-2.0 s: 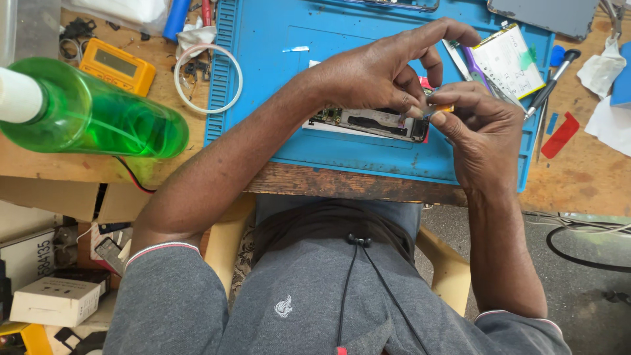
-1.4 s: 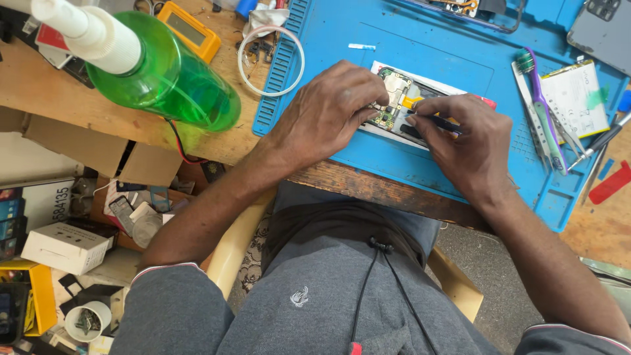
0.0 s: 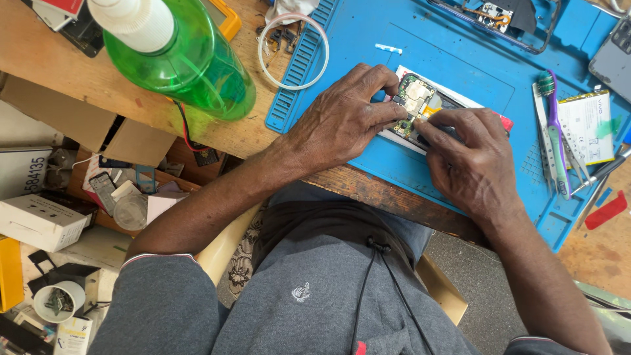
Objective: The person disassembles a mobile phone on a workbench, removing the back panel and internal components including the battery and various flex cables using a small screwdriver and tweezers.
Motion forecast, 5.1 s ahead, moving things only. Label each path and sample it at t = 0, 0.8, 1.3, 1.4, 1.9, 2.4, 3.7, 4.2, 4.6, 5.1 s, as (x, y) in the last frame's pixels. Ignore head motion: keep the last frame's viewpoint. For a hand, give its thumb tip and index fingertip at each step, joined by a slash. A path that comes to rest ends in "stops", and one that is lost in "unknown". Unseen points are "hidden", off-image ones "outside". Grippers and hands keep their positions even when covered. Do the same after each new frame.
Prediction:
opened smartphone: (439, 113) (436, 115) (436, 115) (432, 111) (428, 112) (430, 111) (432, 129) (422, 126) (433, 124) (434, 125)
orange and black display flex cable: (422, 120) (422, 124) (423, 123) (421, 121) (420, 120) (442, 135) (437, 131) stops
left hand: (396, 127)/(404, 116) (396, 128)/(405, 111) (396, 129)/(406, 112) (397, 129)/(406, 114) (397, 129)/(407, 113) (393, 128)/(412, 116) (402, 121)/(387, 118) (379, 122)/(425, 64) (393, 147)/(426, 79) (391, 146)/(419, 86)
right hand: (434, 144)/(418, 122) (430, 138)/(422, 127) (446, 148)/(428, 131) (441, 139)/(425, 119) (439, 134)/(418, 120) (427, 130)/(432, 116) (458, 129)/(455, 116) (540, 156)/(541, 139) (564, 178)/(572, 161) (531, 171)/(547, 151)

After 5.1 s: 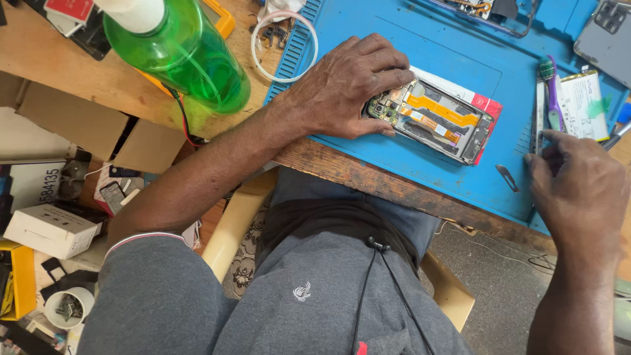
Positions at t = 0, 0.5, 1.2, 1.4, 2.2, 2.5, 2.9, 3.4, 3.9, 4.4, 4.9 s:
opened smartphone: (430, 117) (432, 115) (431, 110) (430, 109) (430, 114) (429, 109) (434, 109) (425, 104) (433, 100) (438, 101) (441, 104)
long straight metal tweezers: (539, 118) (578, 164) (495, 152) (493, 145) (592, 163) (504, 110) stops
red and white LCD packet: (454, 99) (454, 99) (454, 99) (454, 99) (454, 99) (454, 99) (454, 99) (454, 99) (454, 99) (404, 106) (415, 112)
left hand: (386, 139)/(411, 77) (393, 135)/(408, 78) (394, 138)/(407, 77) (395, 140)/(407, 77) (384, 127)/(411, 69) (379, 127)/(400, 78) (379, 117)/(397, 78) (371, 102)/(384, 69) (384, 134)/(387, 86) (384, 109)/(396, 61) (403, 76)/(434, 25)
right hand: (531, 160)/(546, 139) (557, 176)/(579, 162) (454, 140)/(469, 134) (455, 136)/(469, 130) (558, 179)/(593, 156) (569, 166)/(581, 149) (559, 150)/(577, 137) (438, 163)/(470, 93) (423, 167)/(473, 116) (401, 164)/(465, 105) (415, 177)/(466, 111)

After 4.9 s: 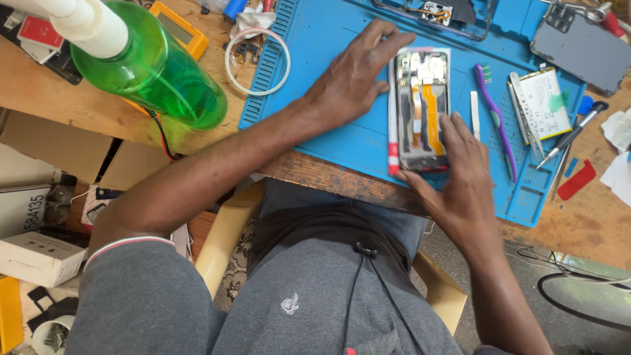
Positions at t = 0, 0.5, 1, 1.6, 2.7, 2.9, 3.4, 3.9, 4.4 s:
opened smartphone: (422, 108) (410, 103) (410, 101) (408, 101) (420, 93) (423, 91) (421, 91) (414, 98) (416, 105)
red and white LCD packet: (396, 118) (397, 148) (397, 148) (397, 148) (397, 148) (397, 148) (397, 148) (417, 154) (428, 162)
orange and black display flex cable: (416, 116) (403, 103) (401, 100) (400, 106) (407, 97) (409, 97) (411, 105) (412, 115) (412, 115)
left hand: (385, 84)/(410, 36) (366, 96)/(396, 67) (365, 95)/(395, 69) (369, 119)/(403, 91) (376, 116)/(408, 75) (378, 114)/(402, 70) (374, 109)/(400, 68) (370, 88)/(400, 55) (387, 68)/(406, 34)
right hand: (403, 179)/(445, 114) (422, 74)/(423, 71) (414, 76)/(420, 72) (413, 75)/(420, 74) (380, 144)/(405, 101) (382, 127)/(410, 87) (388, 117)/(409, 79) (403, 156)/(437, 116) (388, 170)/(443, 108)

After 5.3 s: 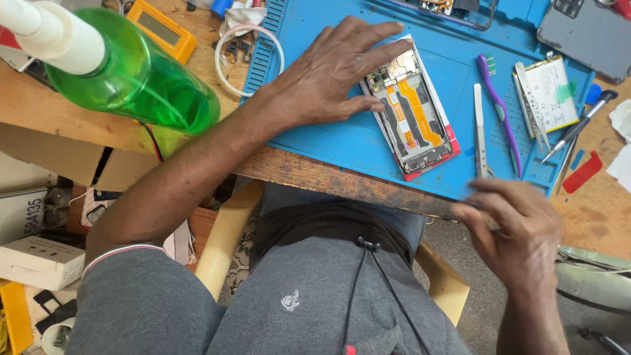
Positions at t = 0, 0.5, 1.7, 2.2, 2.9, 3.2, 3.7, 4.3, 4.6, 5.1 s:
opened smartphone: (408, 110) (413, 112) (406, 111) (410, 107) (411, 105) (478, 220) (417, 113) (412, 108) (411, 109) (411, 113)
white phone battery: (547, 96) (547, 96) (547, 96) (547, 96) (547, 96) (547, 96) outside (432, 110) (424, 114) (421, 119)
purple toothbrush: (501, 113) (500, 105) (481, 133) (423, 108) (529, 124) (517, 147) stops
orange and black display flex cable: (401, 118) (401, 118) (401, 118) (401, 118) (410, 115) (462, 233) (415, 123) hidden hidden hidden
left hand: (376, 110)/(407, 46) (366, 134)/(409, 60) (363, 127)/(402, 53) (366, 131)/(404, 50) (376, 127)/(420, 48) (397, 226)/(460, 169) (370, 133)/(422, 49) (372, 132)/(409, 47) stops
right hand: (460, 198)/(473, 188) (513, 137)/(519, 118) (508, 162)/(493, 138) (461, 139)/(439, 119) (553, 157)/(557, 143) (564, 136)/(579, 116) (560, 100)/(571, 68) (453, 107)/(452, 83) (444, 112)/(442, 90) (438, 120)/(440, 93)

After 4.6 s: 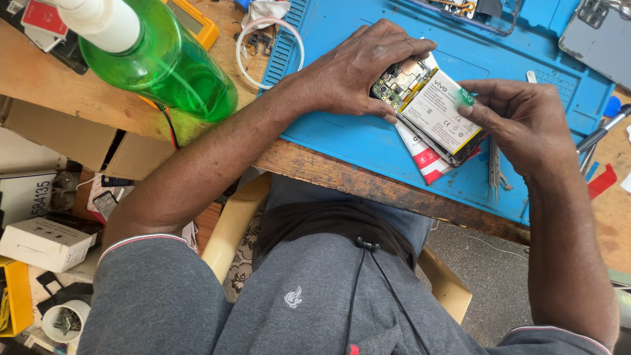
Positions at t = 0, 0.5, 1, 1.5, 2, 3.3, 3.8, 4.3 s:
white phone battery: (444, 111) (440, 116) (441, 113) (448, 111) (439, 109) (415, 106) (426, 109) (439, 111)
left hand: (387, 130)/(431, 44) (389, 131)/(433, 47) (389, 128)/(433, 61) (390, 147)/(417, 96) (406, 169)/(430, 106) (400, 183)/(423, 115) (402, 182)/(424, 116) (404, 177)/(432, 114)
right hand: (461, 111)/(460, 89) (454, 118)/(458, 92) (427, 170)/(445, 121) (442, 172)/(476, 112) (417, 177)/(450, 124) (447, 87)/(428, 70) (450, 90)/(432, 68) (461, 95)/(441, 69)

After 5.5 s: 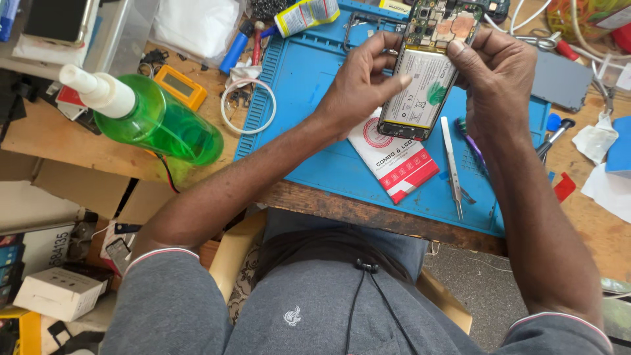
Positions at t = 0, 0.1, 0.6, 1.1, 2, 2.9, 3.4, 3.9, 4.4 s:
opened smartphone: (429, 67) (424, 74) (421, 82) (410, 101) (386, 132) (380, 133) (423, 76) (424, 59) (419, 59)
white phone battery: (420, 89) (416, 95) (414, 102) (407, 118) (391, 140) (389, 141) hidden hidden hidden
left hand: (413, 78)/(414, 45) (417, 45)/(419, 44) (426, 49)/(430, 46) (413, 42)/(411, 58) (384, 14)/(377, 9) (357, 79)/(357, 67) (405, 73)/(407, 49) (404, 100)/(399, 55) (407, 92)/(397, 35)
right hand: (454, 49)/(451, 47) (443, 51)/(443, 59) (443, 53)/(442, 57) (422, 72)/(424, 72) (392, 121)/(402, 105) (392, 182)/(405, 138) (470, 94)/(431, 88) (429, 106)/(433, 72) (416, 117)/(429, 82)

